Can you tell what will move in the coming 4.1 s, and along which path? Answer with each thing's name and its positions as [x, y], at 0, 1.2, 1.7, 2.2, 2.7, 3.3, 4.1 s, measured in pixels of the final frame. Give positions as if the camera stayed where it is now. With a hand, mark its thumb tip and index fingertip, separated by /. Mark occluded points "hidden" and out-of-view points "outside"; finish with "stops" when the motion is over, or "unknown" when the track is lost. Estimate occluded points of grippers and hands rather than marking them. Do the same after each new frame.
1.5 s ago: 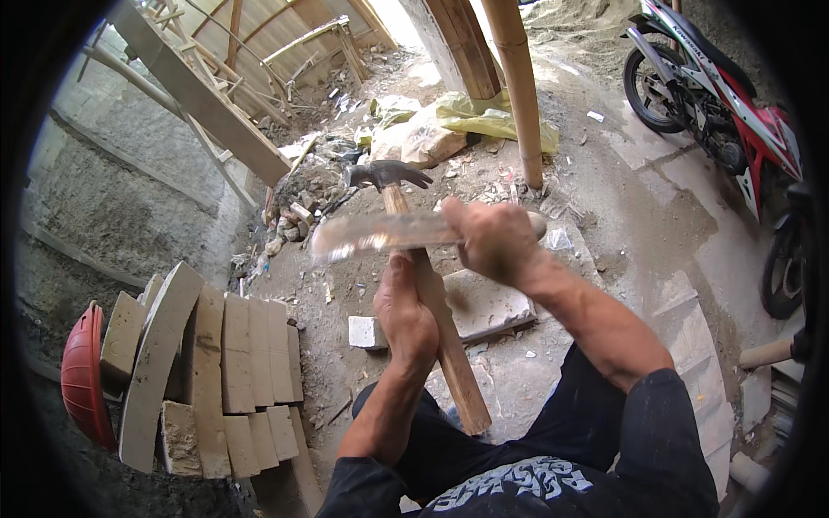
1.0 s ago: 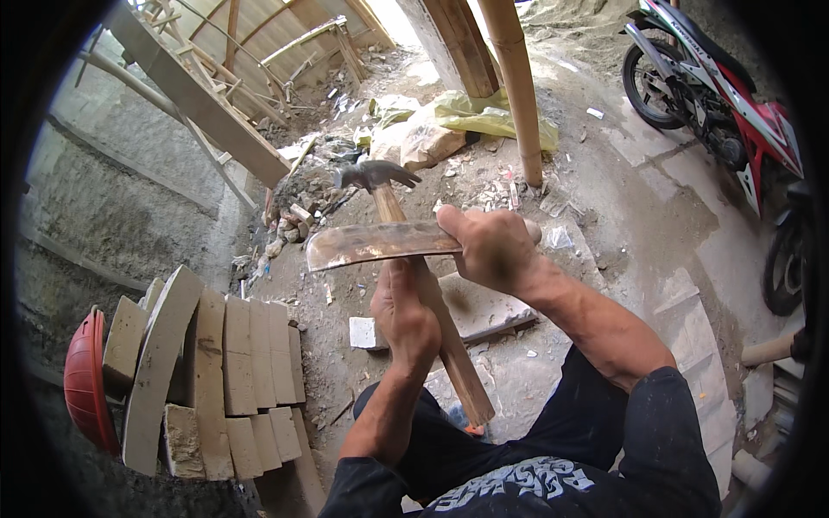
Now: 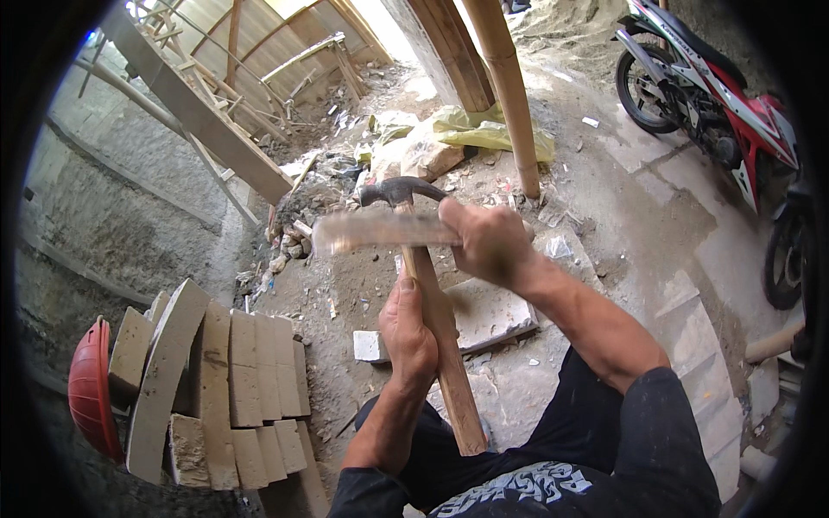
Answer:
claw hammer with wooden handle: [431, 300] [429, 304] [432, 302] [436, 303] [382, 289] [385, 297] [401, 315]
machete: [417, 229] [413, 250] [426, 228] [434, 217] [552, 147] [388, 347] [395, 279]
left hand: [400, 280]/[428, 275] [393, 270]/[421, 257] [403, 269]/[432, 278] [412, 265]/[437, 253] [357, 261]/[382, 235] [349, 263]/[382, 246] [358, 277]/[385, 257]
right hand: [443, 226]/[453, 235] [436, 234]/[448, 240] [449, 224]/[458, 232] [465, 222]/[468, 221] [529, 160]/[522, 154] [417, 316]/[407, 304] [422, 280]/[427, 279]

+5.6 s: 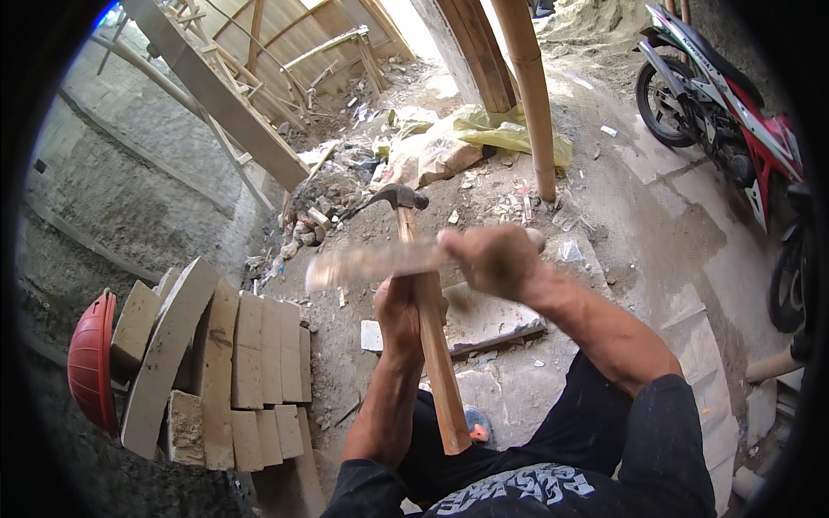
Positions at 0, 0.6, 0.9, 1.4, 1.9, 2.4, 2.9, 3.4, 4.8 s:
claw hammer with wooden handle: [426, 303] [438, 305] [444, 305] [454, 305] [426, 294] [388, 264] [414, 281] [450, 258] [380, 231]
machete: [417, 256] [432, 222] [433, 221] [455, 229] [476, 193] [489, 200] [494, 224] [476, 258] [457, 238]
left hand: [395, 264]/[425, 258] [411, 261]/[442, 256] [414, 261]/[448, 251] [441, 259]/[461, 264] [399, 249]/[427, 247] [378, 249]/[370, 227] [372, 254]/[402, 251] [401, 244]/[432, 233] [385, 220]/[383, 207]
right hand: [450, 241]/[460, 251] [464, 214]/[472, 224] [471, 217]/[470, 219] [481, 228]/[450, 202] [493, 208]/[479, 188] [486, 224]/[490, 217] [478, 229]/[485, 238] [447, 290]/[469, 274] [464, 267]/[448, 264]

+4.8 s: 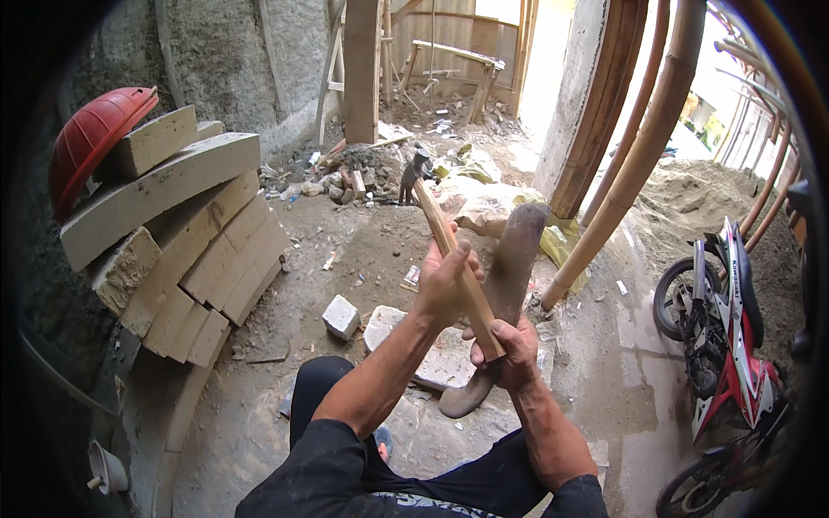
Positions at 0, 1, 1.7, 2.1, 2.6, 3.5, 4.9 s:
claw hammer with wooden handle: [448, 246] [450, 378] [440, 382] [445, 381] [445, 383] stops
machete: [505, 295] [486, 378] [431, 427] [453, 397] [458, 391] [446, 395] [453, 384]
left hand: [464, 243]/[459, 230] [451, 379]/[452, 387] [410, 401]/[433, 412] [417, 403]/[439, 409] [419, 406]/[436, 414] [421, 407]/[438, 415] [422, 411]/[439, 423]
right hand: [498, 320]/[482, 308] [494, 400]/[494, 388] [451, 428]/[448, 413] [463, 415]/[461, 403] [468, 405]/[466, 395] [466, 397]/[463, 390] [468, 390]/[464, 384]

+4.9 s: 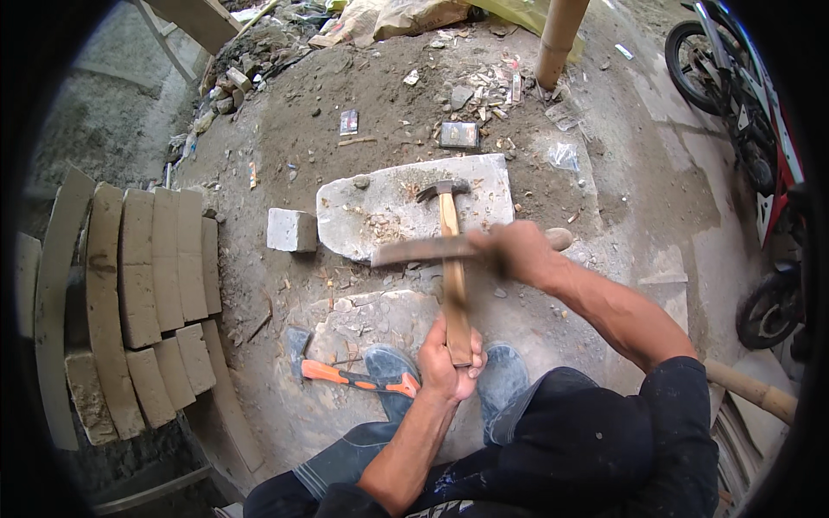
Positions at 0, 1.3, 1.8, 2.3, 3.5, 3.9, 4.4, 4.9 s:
claw hammer with wooden handle: [452, 264] [439, 255] [435, 253] [434, 255] [469, 241] [449, 203] [471, 218] [460, 234]
machete: [464, 246] [449, 288] [452, 235] [448, 229] [511, 247] [501, 239] [468, 247] [442, 271]
left hand: [435, 314]/[466, 322] [427, 315]/[455, 291] [422, 317]/[453, 290] [421, 321]/[450, 293] [500, 332]/[491, 294] [443, 210]/[434, 189] [361, 226]/[377, 237] [407, 345]/[410, 337]
right hand: [489, 246]/[481, 239] [480, 264]/[469, 254] [473, 239]/[464, 235] [470, 237]/[461, 231] [519, 278]/[522, 263] [511, 269]/[511, 247] [486, 275]/[483, 260] [475, 279]/[472, 267]

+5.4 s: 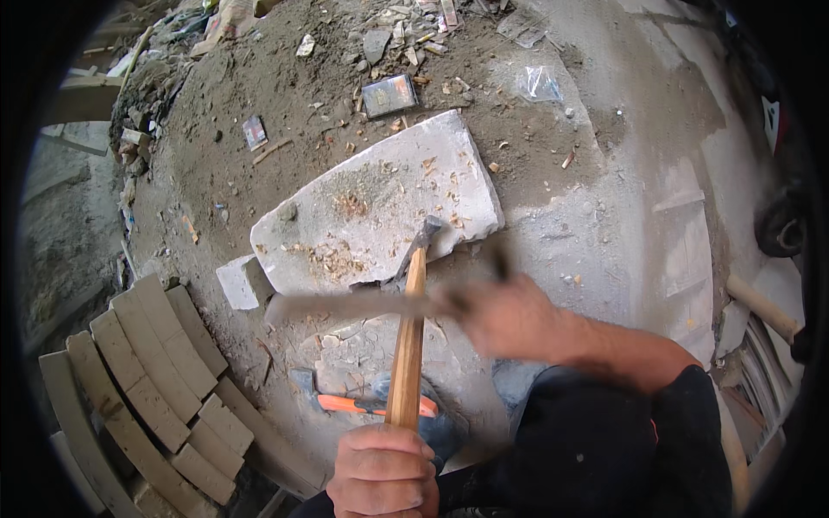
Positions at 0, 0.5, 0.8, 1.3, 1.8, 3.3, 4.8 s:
claw hammer with wooden handle: [411, 329] [422, 344] [439, 349] [438, 344] [437, 343] [450, 334] [415, 334]
machete: [414, 306] [456, 298] [465, 253] [468, 251] [460, 254] [441, 295] [426, 279]
left hand: outside/[412, 516] [510, 514]/[482, 507] [559, 501]/[531, 489] [565, 517]/[527, 499] [560, 516]/[523, 498] [526, 506]/[515, 494] outside/[427, 512]
right hand: [456, 314]/[451, 304] [463, 310]/[452, 298] [485, 286]/[477, 270] [491, 283]/[487, 268] [485, 286]/[473, 273] [486, 294]/[480, 286] [470, 304]/[467, 296]

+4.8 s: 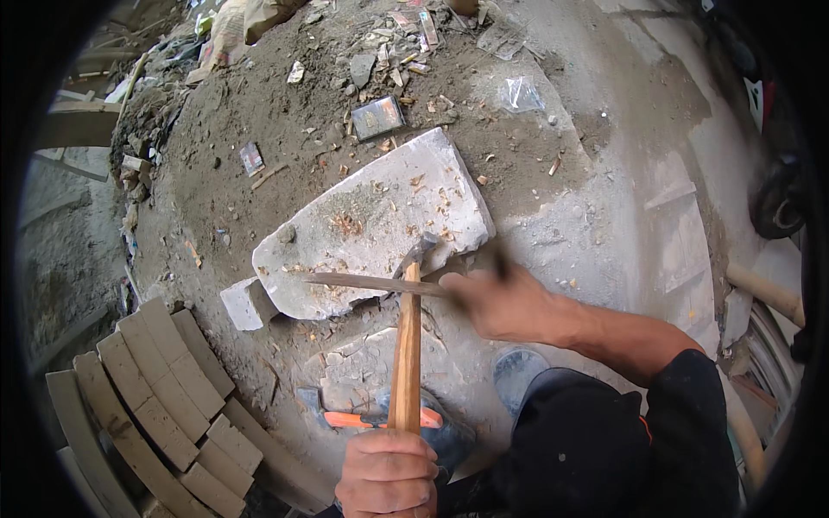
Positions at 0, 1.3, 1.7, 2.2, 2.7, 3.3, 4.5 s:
claw hammer with wooden handle: [408, 337] [378, 337] [378, 336] [379, 332] [380, 330] [376, 335] [389, 320]
machete: [421, 287] [401, 304] [396, 322] [400, 311] [402, 283] [405, 280] [506, 301]
left hand: outside/[427, 508] outside/[348, 497] outside/[352, 498] outside/[351, 496] outside/[350, 496] outside/[345, 495] [406, 319]/[401, 293]
right hand: [464, 309]/[461, 301] [448, 320]/[438, 307] [445, 314]/[435, 300] [444, 301]/[436, 288] [445, 295]/[440, 286] [452, 289]/[444, 279] [513, 328]/[512, 320]

